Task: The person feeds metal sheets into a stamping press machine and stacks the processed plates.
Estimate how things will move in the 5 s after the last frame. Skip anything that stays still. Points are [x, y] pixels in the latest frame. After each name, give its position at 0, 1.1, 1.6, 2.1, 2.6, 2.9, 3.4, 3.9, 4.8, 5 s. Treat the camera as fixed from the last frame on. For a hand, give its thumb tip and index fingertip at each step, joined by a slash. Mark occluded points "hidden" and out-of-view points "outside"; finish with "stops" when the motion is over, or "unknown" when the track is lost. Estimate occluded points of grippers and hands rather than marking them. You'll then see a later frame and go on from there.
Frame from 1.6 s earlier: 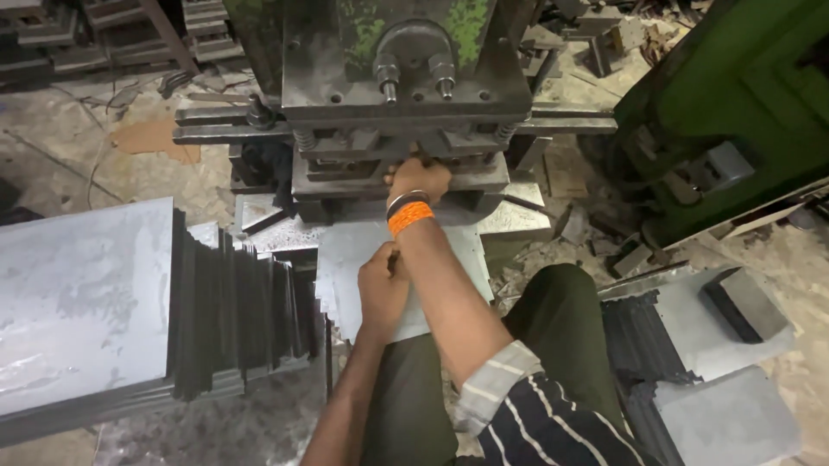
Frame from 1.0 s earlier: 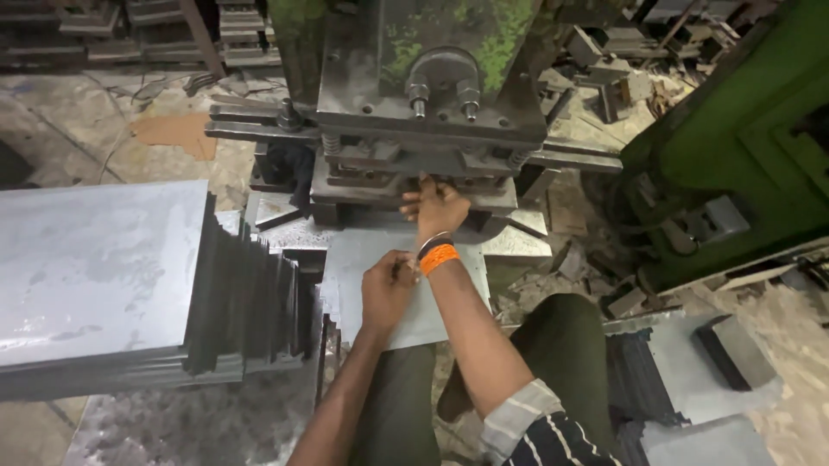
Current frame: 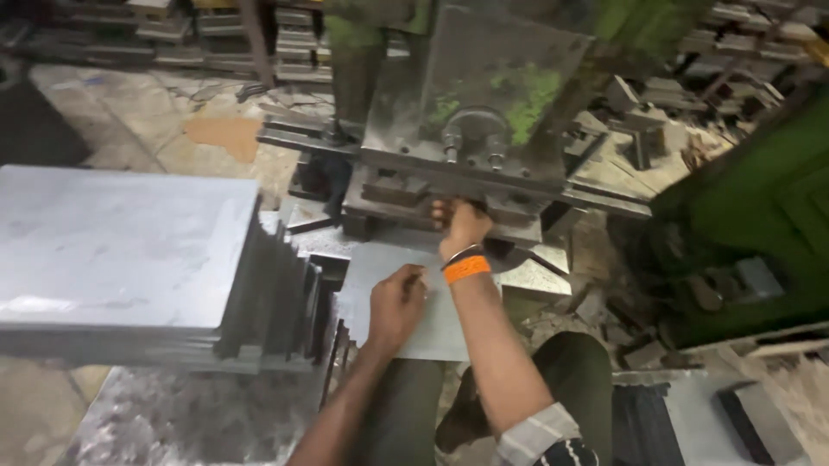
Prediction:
grey metal sheet: [451, 194] [428, 345] stops
grey metal sheet: [114, 249] [188, 247] [278, 214] [471, 322] [442, 288] [438, 291] [441, 293] [466, 273] [425, 272] [426, 278]
left hand: [418, 280]/[423, 269] [273, 208]/[216, 149] [95, 196]/[51, 185] [396, 321]/[388, 308] [378, 263]/[366, 267] [377, 265]/[370, 266] [392, 256]/[388, 253] [432, 237]/[392, 199] [384, 262]/[381, 253] [395, 255]/[388, 246]
right hand: [457, 194]/[448, 199] [323, 251]/[294, 253] [356, 294]/[344, 273] [558, 322]/[552, 318] [530, 291]/[524, 295] [515, 297]/[525, 314] [521, 290]/[524, 284] [512, 266]/[516, 258] [492, 281]/[490, 268] [495, 266]/[500, 265]

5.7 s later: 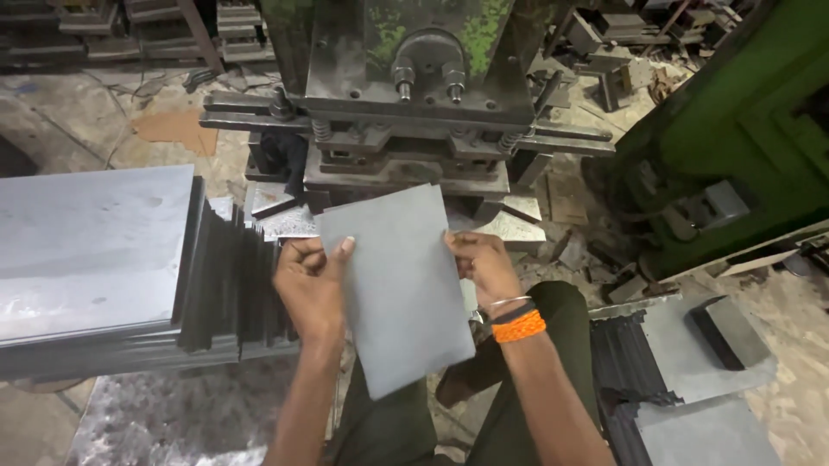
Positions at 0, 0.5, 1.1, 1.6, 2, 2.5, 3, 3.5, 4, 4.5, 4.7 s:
grey metal sheet: [399, 287] [392, 295] [409, 283] [410, 273] [447, 294] [416, 222] [412, 150] [410, 145] [406, 148] [406, 154] [405, 158]
grey metal sheet: hidden hidden hidden [381, 238] [356, 284] [383, 288] [392, 249] [389, 246] [392, 247] [395, 257] [395, 256]
left hand: [346, 242]/[327, 245] [321, 257]/[311, 260] [361, 306]/[368, 304] [363, 302]/[359, 299] [351, 297]/[354, 298] [342, 274]/[338, 256] [355, 279]/[346, 263] [356, 276]/[345, 261] [349, 274]/[345, 260] [342, 280]/[345, 270] [343, 282]/[345, 270]
right hand: [449, 236]/[446, 243] [441, 245]/[437, 253] [393, 252]/[377, 229] [492, 307]/[497, 307] [474, 323]/[474, 327] [435, 262]/[450, 252] [407, 157]/[402, 163] [410, 149]/[403, 164] [405, 158]/[396, 173] stops

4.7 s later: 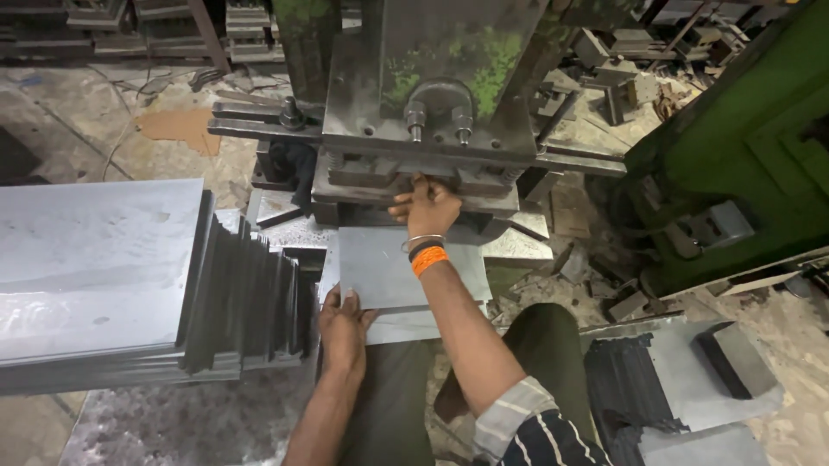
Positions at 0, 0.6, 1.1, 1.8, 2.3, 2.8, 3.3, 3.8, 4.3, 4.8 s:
grey metal sheet: [420, 168] [415, 196] [396, 256] [396, 256] [396, 256] [396, 256] [396, 256] [396, 256] [396, 256] hidden
grey metal sheet: [404, 267] [409, 330] [427, 340] [426, 179] [420, 144] [420, 143] [420, 145] [420, 146] [421, 151] [408, 234]
left hand: [350, 292]/[352, 280] [340, 362]/[344, 342] [354, 371]/[355, 351] [359, 220]/[374, 214] [403, 248]/[406, 238] [406, 250]/[412, 241] [407, 247]/[411, 244] [406, 248]/[414, 247] [405, 251]/[410, 247] [347, 236]/[342, 231]
right hand: [418, 173]/[408, 188] [419, 228]/[415, 236] [475, 316]/[464, 336] [425, 200]/[420, 202] [419, 153]/[414, 160] [421, 153]/[413, 170] [419, 157]/[410, 171] [420, 157]/[411, 171] [422, 154]/[419, 156] [408, 278]/[402, 298]

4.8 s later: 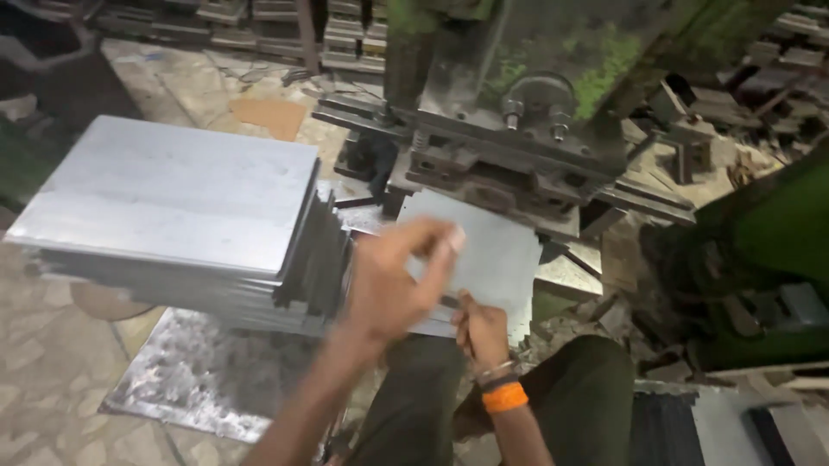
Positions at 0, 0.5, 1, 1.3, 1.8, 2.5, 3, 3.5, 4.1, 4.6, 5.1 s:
grey metal sheet: [477, 252] [459, 281] [459, 281] [459, 281] [459, 281] [459, 281] [459, 281] [459, 281] [459, 281] hidden hidden
grey metal sheet: [175, 194] [245, 218] [436, 236] [485, 281] [493, 212] [495, 179] [500, 178] [499, 180] [496, 188] [457, 264] [451, 317]
left hand: [450, 236]/[445, 231] [310, 186]/[253, 141] [402, 205]/[344, 143] [435, 266]/[417, 229] [416, 203]/[434, 203] [460, 274]/[465, 272] [463, 277]/[467, 276] [462, 280]/[466, 276] [458, 283]/[463, 278] [390, 231]/[381, 212] [340, 206]/[281, 160]
right hand: [467, 295]/[457, 314] [359, 232]/[339, 241] [522, 282]/[517, 267] [584, 318]/[571, 312] [505, 228]/[500, 228] [503, 182]/[491, 192] [503, 191]/[492, 200] [500, 192]/[490, 199] [502, 195]/[497, 192] [467, 304]/[458, 325] [370, 254]/[337, 262]

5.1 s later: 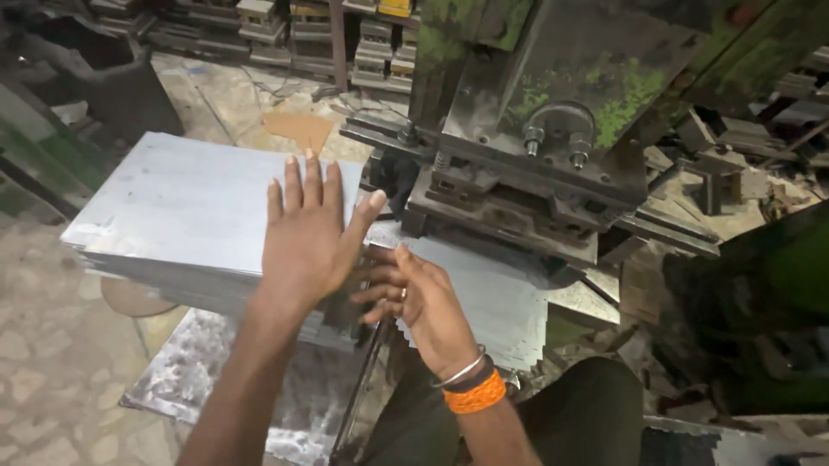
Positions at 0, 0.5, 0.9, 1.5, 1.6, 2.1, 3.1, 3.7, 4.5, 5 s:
grey metal sheet: [223, 207] [243, 203] [267, 195] [487, 275] [500, 286] [507, 217] [520, 193] [516, 191] [518, 194] [499, 252]
left hand: [373, 204]/[320, 159] [198, 171]/[125, 145] [226, 175]/[174, 153] [439, 270]/[422, 234] [449, 279]/[446, 264] [452, 217]/[457, 218] [482, 285]/[488, 284] [483, 285]/[488, 287] [486, 288]/[490, 286] [489, 285]/[493, 278]
right hand: [400, 249]/[367, 256] [352, 244]/[340, 236] [353, 232]/[348, 207] [566, 335]/[556, 310] [603, 348]/[577, 326] [521, 233]/[511, 236] [527, 199]/[514, 211] [518, 200]/[507, 213] [518, 198]/[507, 207] [494, 295]/[486, 304]

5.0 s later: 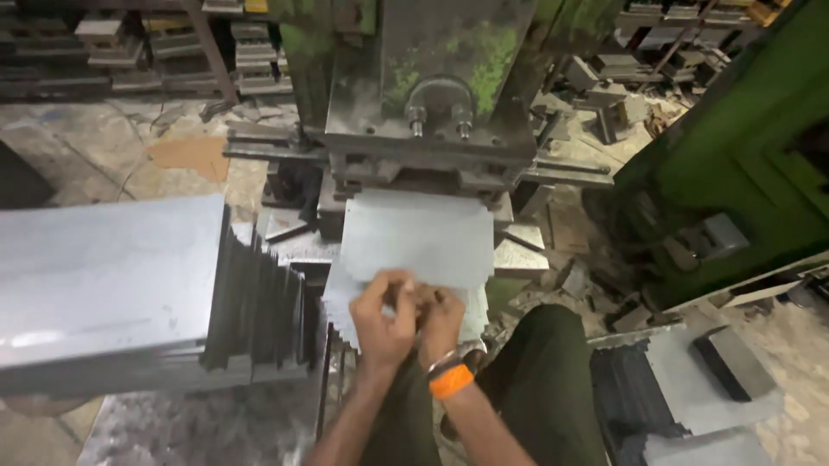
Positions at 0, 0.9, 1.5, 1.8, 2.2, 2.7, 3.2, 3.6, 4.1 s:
grey metal sheet: [418, 242] [401, 298] stops
grey metal sheet: [98, 277] [74, 275] [100, 267] [99, 272] [91, 268] [253, 267] [436, 295] [415, 238] [417, 181]
left hand: [405, 286]/[408, 277] [175, 236]/[98, 212] [28, 255]/outside [22, 256]/outside [27, 252]/outside [224, 266]/[156, 224] [369, 306]/[357, 283] [349, 226]/[348, 216] [365, 253]/[378, 252]
right hand: [424, 286]/[420, 297] [238, 284]/[230, 289] [206, 292]/[214, 298] [190, 297]/[200, 309] [180, 283]/[196, 300] [345, 299]/[331, 282] [538, 318]/[507, 308] [425, 274]/[438, 298] [410, 189]/[402, 191]

